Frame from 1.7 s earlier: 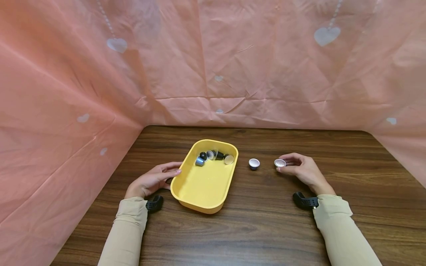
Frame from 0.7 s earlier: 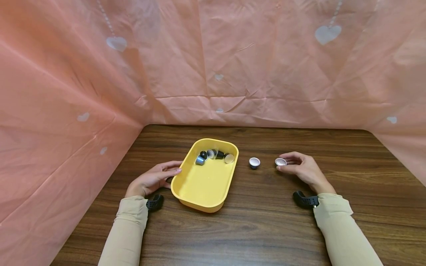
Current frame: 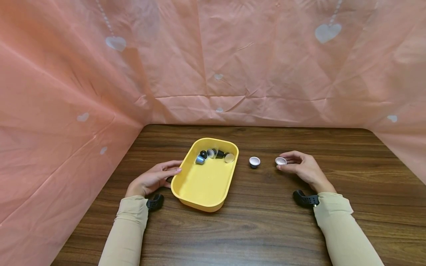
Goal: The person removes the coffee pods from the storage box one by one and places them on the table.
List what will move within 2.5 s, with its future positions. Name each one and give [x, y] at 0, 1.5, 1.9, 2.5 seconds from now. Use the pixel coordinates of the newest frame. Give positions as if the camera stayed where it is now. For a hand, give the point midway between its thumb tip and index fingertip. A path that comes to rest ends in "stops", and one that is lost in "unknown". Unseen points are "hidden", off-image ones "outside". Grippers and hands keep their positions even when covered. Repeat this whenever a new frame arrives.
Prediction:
right hand: [282, 161] [288, 148] [264, 146] [228, 146]

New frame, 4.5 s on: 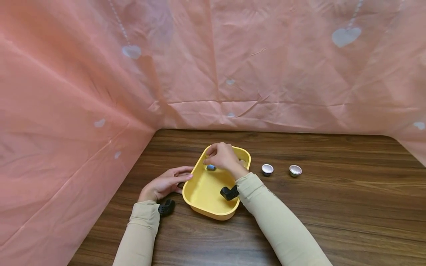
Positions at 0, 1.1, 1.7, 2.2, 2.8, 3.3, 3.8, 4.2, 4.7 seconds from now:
blue coffee pod: [211, 168] [211, 169] [212, 168] hidden hidden [210, 154] [211, 153] [215, 153] [218, 154]
right hand: [208, 159] [215, 170] [215, 171] [216, 170] [212, 155] [212, 152] [216, 152] [219, 151] [223, 152]

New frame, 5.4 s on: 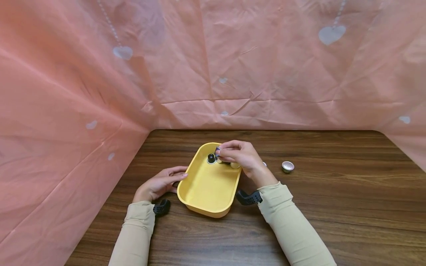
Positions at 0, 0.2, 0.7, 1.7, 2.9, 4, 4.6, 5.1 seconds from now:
blue coffee pod: [218, 151] [221, 152] [235, 154] [264, 157] [296, 159] [309, 159] [313, 168] [314, 169]
right hand: [222, 150] [225, 150] [239, 152] [267, 155] [298, 158] [309, 159] [315, 168] [315, 170]

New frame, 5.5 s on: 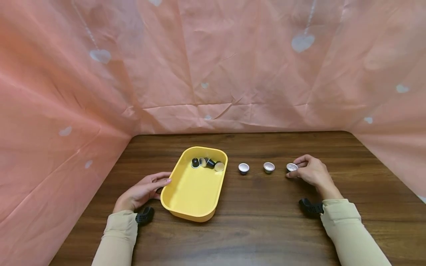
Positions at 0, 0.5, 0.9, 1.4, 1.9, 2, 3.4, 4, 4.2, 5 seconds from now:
right hand: [294, 170] [294, 169] [295, 162] [296, 147] [290, 147] [287, 147] [232, 145] [207, 144] [203, 143] [197, 146]

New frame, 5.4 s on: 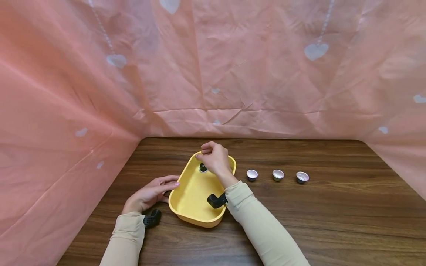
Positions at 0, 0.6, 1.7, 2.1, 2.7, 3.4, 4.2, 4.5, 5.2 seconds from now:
black coffee pod: [203, 168] hidden [201, 166] [201, 168] [200, 169] [199, 172] [198, 177] [195, 183] [198, 189]
right hand: [202, 152] [199, 161] [203, 165] [203, 166] [203, 170] [202, 172] [199, 167] [196, 169] [191, 182]

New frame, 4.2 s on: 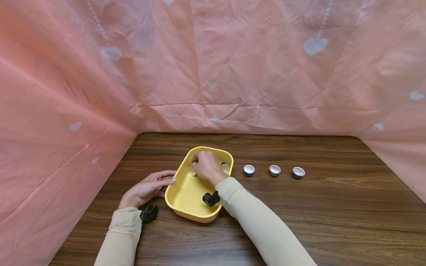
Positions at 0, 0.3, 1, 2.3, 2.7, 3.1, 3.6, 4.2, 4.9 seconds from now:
black coffee pod: [195, 173] [192, 179] [194, 185] [191, 175] [188, 173] [186, 168] [184, 164] [195, 164] [216, 161]
right hand: [196, 163] [193, 165] [188, 177] [194, 176] [192, 174] [189, 170] [186, 165] [198, 165] [218, 162]

